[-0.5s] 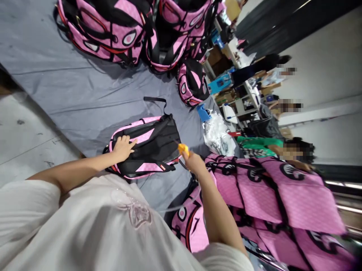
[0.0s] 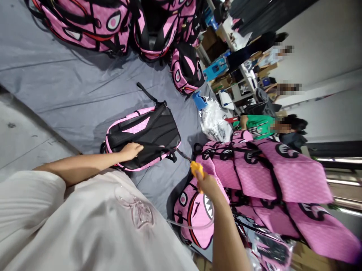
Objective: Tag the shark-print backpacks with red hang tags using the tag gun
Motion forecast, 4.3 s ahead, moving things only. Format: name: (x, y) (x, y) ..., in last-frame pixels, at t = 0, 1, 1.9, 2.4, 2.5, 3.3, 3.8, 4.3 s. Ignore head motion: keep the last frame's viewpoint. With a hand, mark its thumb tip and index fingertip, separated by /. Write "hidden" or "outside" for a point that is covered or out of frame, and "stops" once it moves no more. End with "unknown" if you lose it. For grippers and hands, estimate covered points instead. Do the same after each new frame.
orange gun tool with metal nozzle: (196, 170) (134, 186) (131, 169) (133, 172) (135, 172) (116, 195) (111, 174) (136, 192)
pink shark-print backpack: (143, 138) hidden (147, 131) (151, 131) (152, 131) (159, 131) (157, 131) (151, 134)
right hand: (188, 173)/(190, 184) (131, 191)/(133, 195) (126, 173)/(136, 172) (128, 173)/(134, 174) (128, 175)/(133, 176) (110, 193)/(109, 193) (104, 177)/(103, 178) (134, 190)/(125, 191)

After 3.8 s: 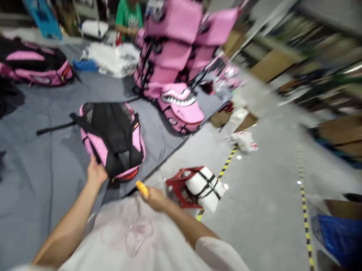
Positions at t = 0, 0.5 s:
orange gun tool with metal nozzle: (143, 189) (160, 170)
right hand: (143, 196)/(145, 196) (159, 173)/(158, 178)

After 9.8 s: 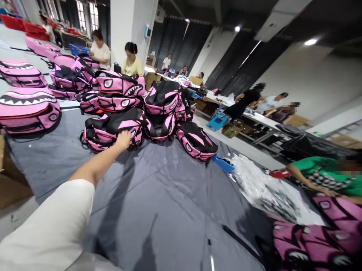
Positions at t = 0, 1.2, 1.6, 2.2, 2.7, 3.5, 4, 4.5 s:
pink shark-print backpack: (113, 125) (208, 252) outside outside outside outside outside outside
pink shark-print backpack: (107, 143) (107, 143) (141, 200) (130, 183) stops
left hand: (129, 142)/(130, 135) outside (157, 231)/(154, 211) (190, 263)/(190, 233) outside outside outside/(170, 263) (161, 262)/(158, 266)

